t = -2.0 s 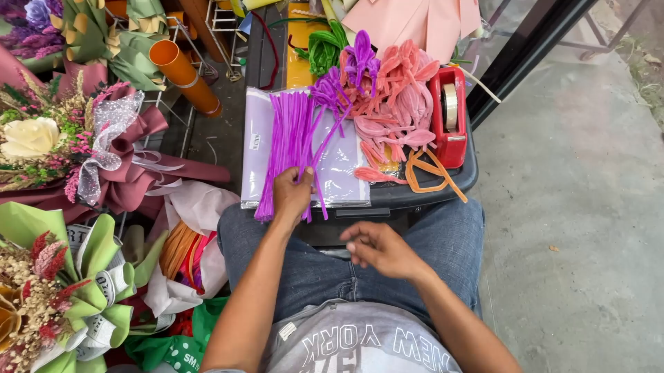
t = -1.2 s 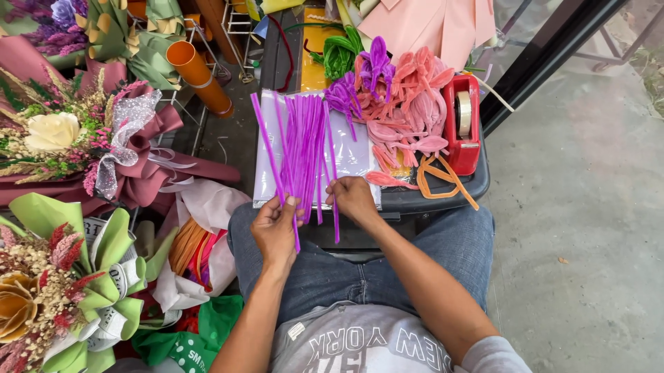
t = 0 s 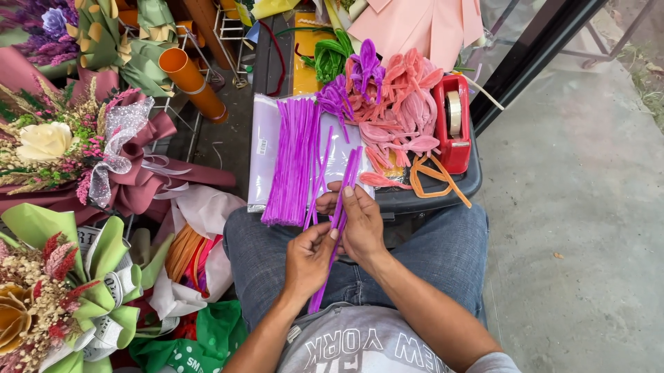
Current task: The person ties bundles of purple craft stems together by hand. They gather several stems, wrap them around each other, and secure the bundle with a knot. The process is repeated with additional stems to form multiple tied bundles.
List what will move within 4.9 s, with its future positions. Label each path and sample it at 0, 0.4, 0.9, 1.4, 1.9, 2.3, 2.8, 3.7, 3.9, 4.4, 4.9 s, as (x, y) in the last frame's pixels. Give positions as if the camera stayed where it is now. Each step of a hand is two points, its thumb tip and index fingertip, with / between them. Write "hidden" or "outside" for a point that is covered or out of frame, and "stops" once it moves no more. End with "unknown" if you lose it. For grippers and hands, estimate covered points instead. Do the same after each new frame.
bunch of purple craft stems: (337, 225) (335, 229) (336, 233) (339, 227) (344, 220) (336, 226) (344, 207) (338, 207) (339, 219) (337, 243) (344, 231)
left hand: (337, 231)/(341, 225) (333, 232)/(337, 226) (335, 232)/(341, 223) (340, 241)/(333, 219) (329, 238)/(336, 236) (328, 229)/(330, 230) (333, 224)/(341, 221) (344, 218)/(345, 233) (343, 226)/(342, 243) (348, 232)/(350, 243) (346, 236)/(348, 247)
right hand: (349, 188)/(332, 184) (351, 186)/(335, 177) (356, 187)/(339, 187) (379, 176)/(363, 176) (386, 167)/(379, 159) (342, 221)/(342, 224) (350, 205)/(348, 202) (343, 204)/(346, 201) (340, 204)/(342, 203) (340, 221)/(341, 217) (347, 200)/(352, 200)

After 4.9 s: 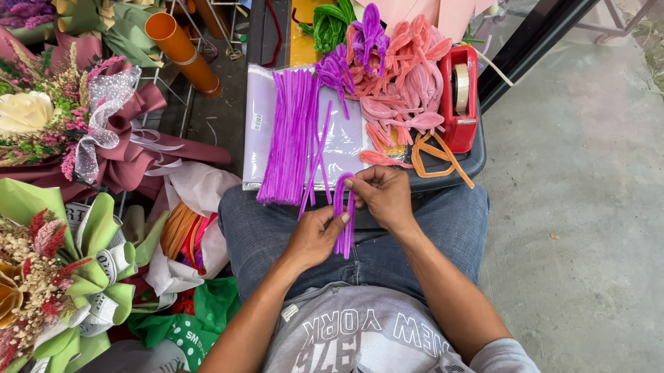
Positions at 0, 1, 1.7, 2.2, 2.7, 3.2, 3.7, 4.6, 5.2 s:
bunch of purple craft stems: (344, 212) (323, 190) (324, 191) (327, 205) (324, 203) (339, 224) (361, 245) (354, 258) (360, 266)
left hand: (346, 218)/(347, 229) (334, 191)/(341, 202) (333, 192)/(341, 191) (307, 160)/(329, 180) (292, 164)/(316, 176) (329, 202)/(335, 202) (342, 254)/(338, 261) (350, 262)/(336, 266) (359, 268)/(336, 277)
right hand: (348, 180)/(353, 181) (335, 219)/(336, 214) (332, 224)/(334, 224) (336, 227)/(343, 245) (341, 228)/(344, 249) (372, 233)/(390, 248) (395, 241)/(416, 243) (371, 260)/(375, 264) (368, 264)/(386, 272)

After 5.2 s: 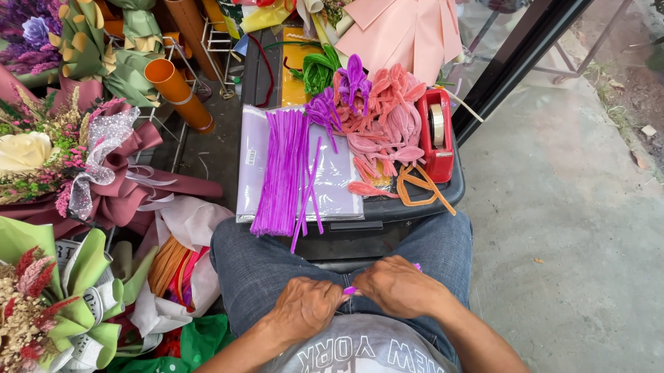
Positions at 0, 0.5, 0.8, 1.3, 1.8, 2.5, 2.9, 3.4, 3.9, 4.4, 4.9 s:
bunch of purple craft stems: (350, 291) (352, 309) (345, 273) (334, 245) (331, 250) (330, 251) (332, 251) (297, 231) (292, 259) (305, 250) (320, 243)
small bunch of folded purple stems: hidden hidden hidden hidden hidden hidden hidden (339, 262) (342, 204) (343, 209) (330, 188)
left hand: (349, 294)/(327, 303) (353, 316)/(326, 324) (338, 272)/(337, 283) (331, 246)/(336, 247) (330, 246)/(330, 244) (324, 243)/(322, 240) (327, 243)/(329, 244) (249, 216)/(258, 217) (267, 229)/(272, 227) (279, 218)/(291, 216) (310, 207)/(321, 206)
right hand: (358, 289)/(375, 296) (366, 303)/(360, 308) (351, 277)/(343, 271) (342, 252)/(329, 258) (333, 257)/(326, 266) (334, 263)/(333, 258) (339, 258)/(339, 257) (343, 268)/(344, 267) (336, 187)/(334, 187) (331, 196)/(331, 193) (312, 246)/(310, 244)

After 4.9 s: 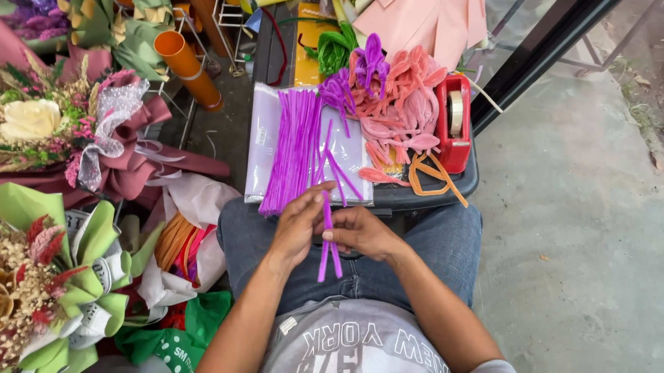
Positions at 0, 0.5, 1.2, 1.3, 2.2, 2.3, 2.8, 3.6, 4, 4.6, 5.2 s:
bunch of purple craft stems: (329, 234) (343, 217) (348, 220) (346, 226) (347, 232) (345, 231) (344, 225) (352, 226) (340, 222) (330, 209) (333, 214)
left hand: (320, 198)/(331, 196) (344, 225)/(345, 221) (337, 230)/(340, 228) (338, 229)/(344, 227) (346, 224)/(350, 223) (347, 219)/(351, 219) (349, 210)/(352, 209) (359, 210)/(362, 208) (340, 204)/(342, 206) (329, 198)/(330, 195) (327, 203)/(335, 201)
right hand: (320, 236)/(319, 235) (336, 212)/(337, 212) (354, 217)/(354, 211) (349, 223)/(350, 220) (350, 218)/(348, 217) (350, 214)/(348, 213) (350, 203)/(344, 208) (357, 211)/(338, 196) (347, 213)/(345, 202) (335, 221)/(331, 210) (340, 221)/(336, 237)

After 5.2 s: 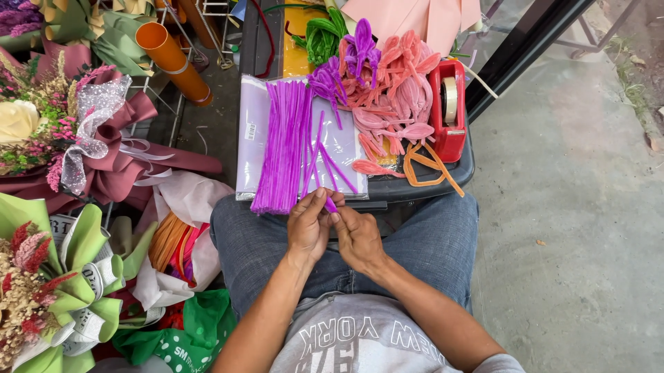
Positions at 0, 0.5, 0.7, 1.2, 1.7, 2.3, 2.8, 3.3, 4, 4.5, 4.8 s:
bunch of purple craft stems: (328, 203) (321, 212) (300, 212) (291, 212) (314, 213) (312, 212) (315, 211) (312, 212) (315, 223) stops
small bunch of folded purple stems: (338, 168) (338, 168) (338, 168) (334, 175) (336, 194) (332, 199) (334, 206) (337, 212) (340, 220) stops
left hand: (322, 192)/(331, 190) (313, 198)/(322, 200) (284, 188)/(291, 189) (297, 200)/(302, 191) (335, 199)/(338, 194) (334, 198)/(336, 198) (332, 215)/(335, 218) (325, 216)/(331, 218) (339, 212)/(342, 215) stops
right hand: (335, 211)/(332, 227) (326, 219)/(323, 244) (322, 220)/(316, 217) (337, 184)/(341, 179) (333, 211)/(337, 202) (336, 209)/(336, 204) (341, 208)/(337, 210) (345, 213)/(353, 213) (344, 206)/(342, 208) (340, 207)/(339, 207) (339, 204)/(337, 204)

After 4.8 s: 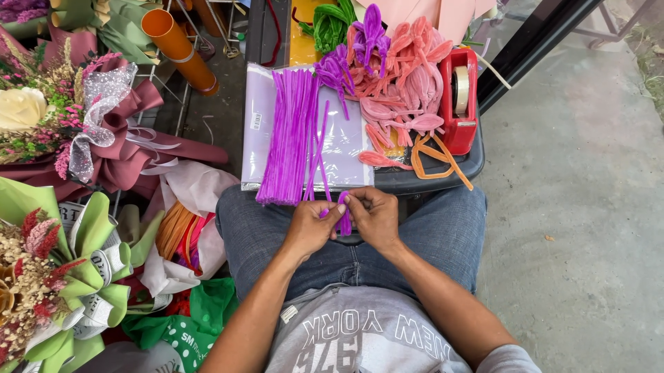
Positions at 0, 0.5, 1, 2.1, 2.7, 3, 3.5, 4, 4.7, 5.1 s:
bunch of purple craft stems: (323, 214) (318, 212) (319, 209) (331, 246) (326, 240) (319, 213) (317, 214) (314, 212) (311, 212) (321, 200)
small bunch of folded purple stems: (344, 212) (336, 213) (334, 192) (335, 220) (331, 221) (323, 216) (323, 218) (319, 216) (316, 216) (324, 207)
single purple craft stem: (316, 155) (316, 155) (316, 155) (316, 155) (316, 155) (319, 154) (322, 152) (338, 157) (349, 162) (350, 196)
left hand: (343, 207)/(346, 212) (336, 206)/(340, 211) (342, 193)/(342, 193) (324, 201)/(341, 208) (323, 199)/(339, 214) (309, 195)/(324, 203) (302, 200)/(319, 203) (300, 195)/(315, 199) (304, 189)/(316, 188) (325, 199)/(323, 201)
right hand: (346, 196)/(344, 196) (342, 203)/(334, 190) (348, 209)/(348, 211) (343, 226)/(342, 247) (333, 228)/(338, 249) (327, 226)/(319, 215) (318, 151)/(324, 154) (340, 145)/(336, 144) (338, 151)/(337, 154) (327, 209)/(329, 205)

